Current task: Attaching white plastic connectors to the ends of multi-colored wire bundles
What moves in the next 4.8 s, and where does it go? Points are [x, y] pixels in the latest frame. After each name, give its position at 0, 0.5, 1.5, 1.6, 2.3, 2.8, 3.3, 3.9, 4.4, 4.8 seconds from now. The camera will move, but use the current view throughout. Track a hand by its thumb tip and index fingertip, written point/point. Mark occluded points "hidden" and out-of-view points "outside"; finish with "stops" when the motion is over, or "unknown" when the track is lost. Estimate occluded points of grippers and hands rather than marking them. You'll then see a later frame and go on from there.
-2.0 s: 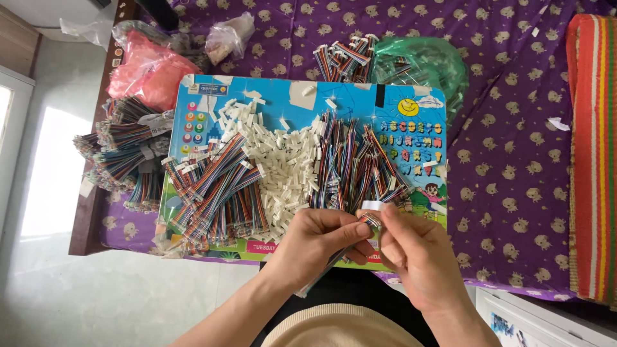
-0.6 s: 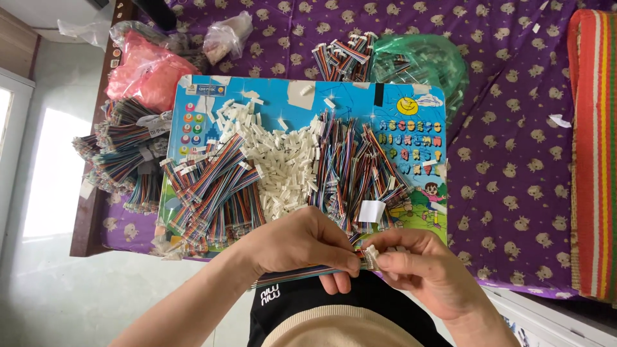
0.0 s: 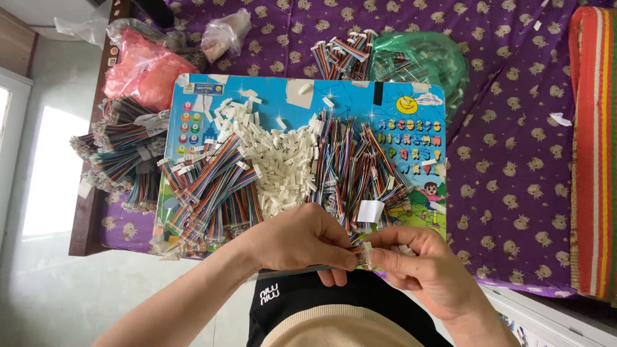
multi-colored wire bundle: [307, 269] [304, 266] [303, 265] [303, 265] [303, 259] [306, 259] [306, 259] [317, 243] [217, 167] hidden
white plastic connector: [367, 254] [368, 252] [368, 255] [368, 254] [366, 250] [361, 243] [360, 250] [362, 234] hidden hidden
handful of white plastic connectors: [406, 251] [405, 248] [404, 247] [402, 247] [403, 245] [398, 250] [397, 253] [393, 239] hidden hidden
left hand: [356, 264]/[347, 275] [359, 259]/[346, 273] [357, 268]/[347, 278] [358, 268]/[344, 277] [358, 257]/[346, 270] [358, 253]/[345, 268] [345, 255]/[330, 276] [349, 242]/[332, 254] [242, 161]/[238, 169] [306, 226]/[303, 219]
right hand: [371, 254]/[361, 251] [368, 254]/[364, 248] [373, 256]/[363, 246] [371, 255]/[363, 246] [365, 250]/[362, 245] [361, 252]/[358, 247] [358, 254]/[353, 251] [363, 236]/[361, 232] [379, 210]/[375, 216] [355, 223]/[346, 230]

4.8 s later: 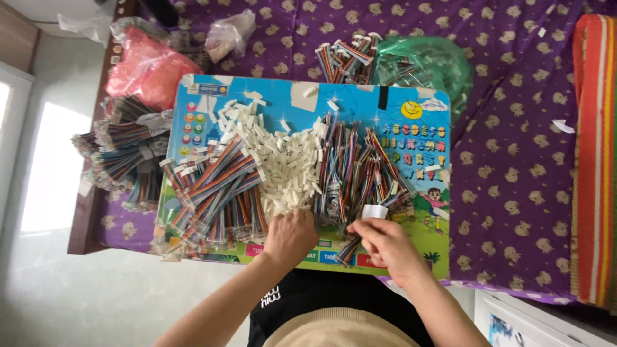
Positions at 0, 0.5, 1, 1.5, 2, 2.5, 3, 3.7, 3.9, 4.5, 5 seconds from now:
multi-colored wire bundle: hidden [345, 196] [341, 221] [350, 268] [342, 267] [318, 258] [317, 276] [297, 268] [296, 266] [298, 266] [307, 261]
white plastic connector: hidden hidden hidden hidden hidden [356, 223] [356, 239] [362, 254] stops
handful of white plastic connectors: hidden hidden hidden hidden hidden [379, 234] hidden hidden hidden [398, 250] [394, 255]
left hand: [308, 228]/[305, 220] [354, 242]/[349, 236] [333, 177]/[348, 184] [380, 244]/[381, 250] [377, 246]/[379, 252] [352, 232]/[356, 245] [361, 261]/[361, 271] [350, 263]/[347, 273] [350, 262]/[345, 274] [352, 261]/[341, 274] [343, 256]/[334, 274]
right hand: [358, 226]/[349, 233] [355, 242]/[348, 251] [359, 270]/[349, 284] [389, 215]/[381, 239] [387, 220]/[360, 218] [379, 229]/[366, 204] [364, 243]/[349, 232] [371, 254]/[357, 245] [372, 254]/[358, 245] [360, 254]/[351, 247] [357, 255]/[351, 252]

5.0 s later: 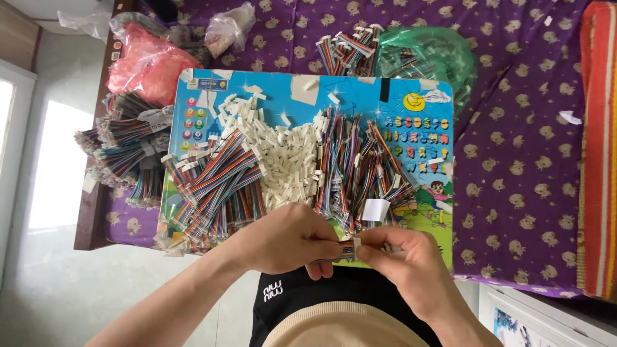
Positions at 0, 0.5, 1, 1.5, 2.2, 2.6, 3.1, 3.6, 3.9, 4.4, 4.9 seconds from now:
multi-colored wire bundle: [304, 257] [313, 246] [214, 168] [222, 163] stops
multi-colored wire bundle: hidden hidden hidden [323, 176] [336, 203] [334, 228] [339, 270] [340, 274] [338, 274] [341, 272] [337, 269]
white plastic connector: [357, 249] [357, 240] [294, 181] [247, 137] stops
left hand: [341, 252]/[332, 270] [341, 241]/[321, 253] [247, 150]/[243, 168] [325, 202]/[315, 219] [347, 210]/[345, 221] [321, 178]/[337, 180] [370, 244]/[374, 250] [369, 247]/[376, 250] [368, 245]/[374, 254] [370, 245]/[376, 254] [370, 243]/[373, 248]
right hand: [355, 250]/[350, 247] [359, 240]/[354, 232] [390, 209]/[384, 211] [364, 218]/[355, 216] [349, 258]/[354, 274] [352, 283]/[342, 296] [382, 213]/[356, 218] [376, 214]/[363, 229] [380, 212]/[356, 225] [388, 217]/[373, 244] [398, 218]/[399, 261]

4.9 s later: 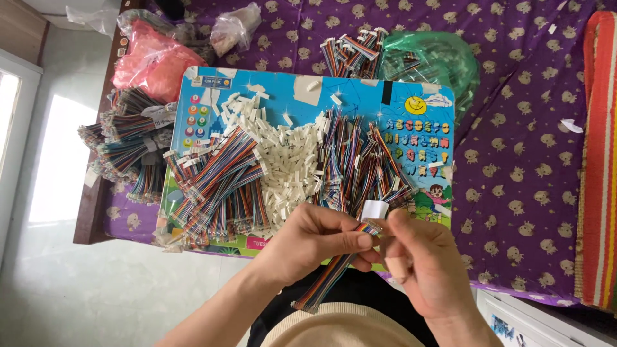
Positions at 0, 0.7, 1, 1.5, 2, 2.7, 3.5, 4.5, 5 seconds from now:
multi-colored wire bundle: [335, 268] [319, 271] [320, 280] [305, 281] [300, 275] [299, 272] [305, 269] [236, 188] [213, 161]
white plastic connector: hidden [372, 230] [375, 238] [365, 261] [365, 261] [363, 257] [358, 253] hidden hidden
handful of white plastic connectors: hidden hidden hidden hidden hidden [403, 259] [391, 256] [389, 245] [389, 246]
left hand: [369, 243]/[372, 248] [357, 258]/[358, 270] [363, 268]/[363, 281] [355, 274]/[352, 286] [350, 271]/[347, 281] [349, 263]/[343, 274] [354, 257]/[339, 277] [270, 159]/[262, 139] [327, 168]/[322, 178]
right hand: [397, 220]/[397, 262] [379, 234]/[367, 220] [369, 241]/[369, 229] [371, 265]/[359, 252] [372, 264]/[362, 254] [362, 261]/[357, 261] [354, 257]/[353, 259] [379, 220]/[369, 224] [379, 220]/[364, 222]

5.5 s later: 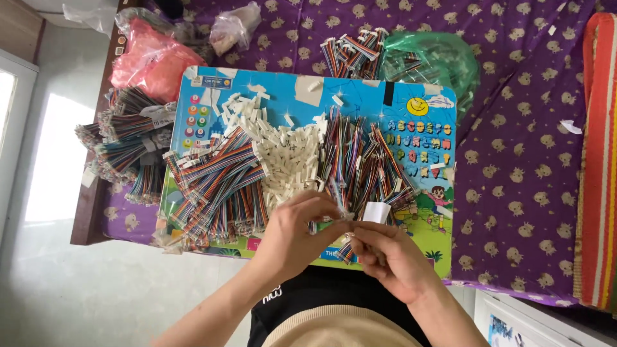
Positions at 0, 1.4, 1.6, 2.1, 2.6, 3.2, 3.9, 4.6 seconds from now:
multi-colored wire bundle: [339, 200] [331, 224] [323, 251] [336, 272] [335, 269] [314, 253] [310, 278] [300, 273]
left hand: [345, 223]/[341, 219] [309, 176]/[327, 175] [342, 208]/[347, 220] [369, 249]/[369, 255] [369, 242]/[372, 252] [344, 220]/[352, 231] [354, 269]/[355, 280] [346, 273]/[347, 283]
right hand: [355, 234]/[345, 227] [359, 277]/[377, 299] [359, 270]/[348, 279] [373, 222]/[361, 225] [385, 217]/[358, 218] [386, 230]/[367, 205] [374, 247]/[348, 245] [371, 265]/[353, 256]

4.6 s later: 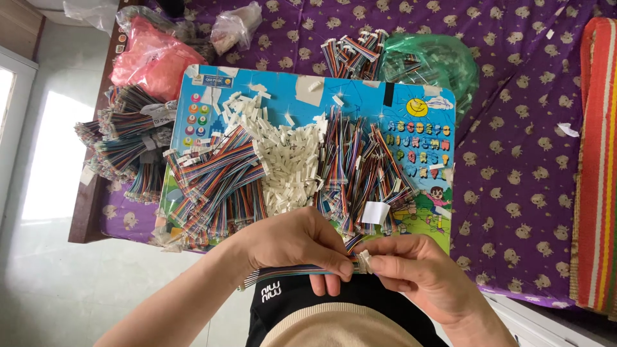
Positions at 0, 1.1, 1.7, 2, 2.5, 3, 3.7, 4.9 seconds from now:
left hand: [349, 271]/[349, 280] [347, 272]/[346, 282] [349, 271]/[345, 283] [351, 279]/[343, 288] [349, 278]/[340, 287] [351, 278]/[341, 285] [347, 266]/[330, 287] [274, 172]/[280, 159]
right hand: [373, 263]/[355, 254] [369, 268]/[356, 257] [366, 266]/[355, 256] [371, 271]/[359, 259] [361, 270]/[355, 261] [363, 270]/[357, 260] [352, 265]/[349, 261] [401, 214]/[391, 209]

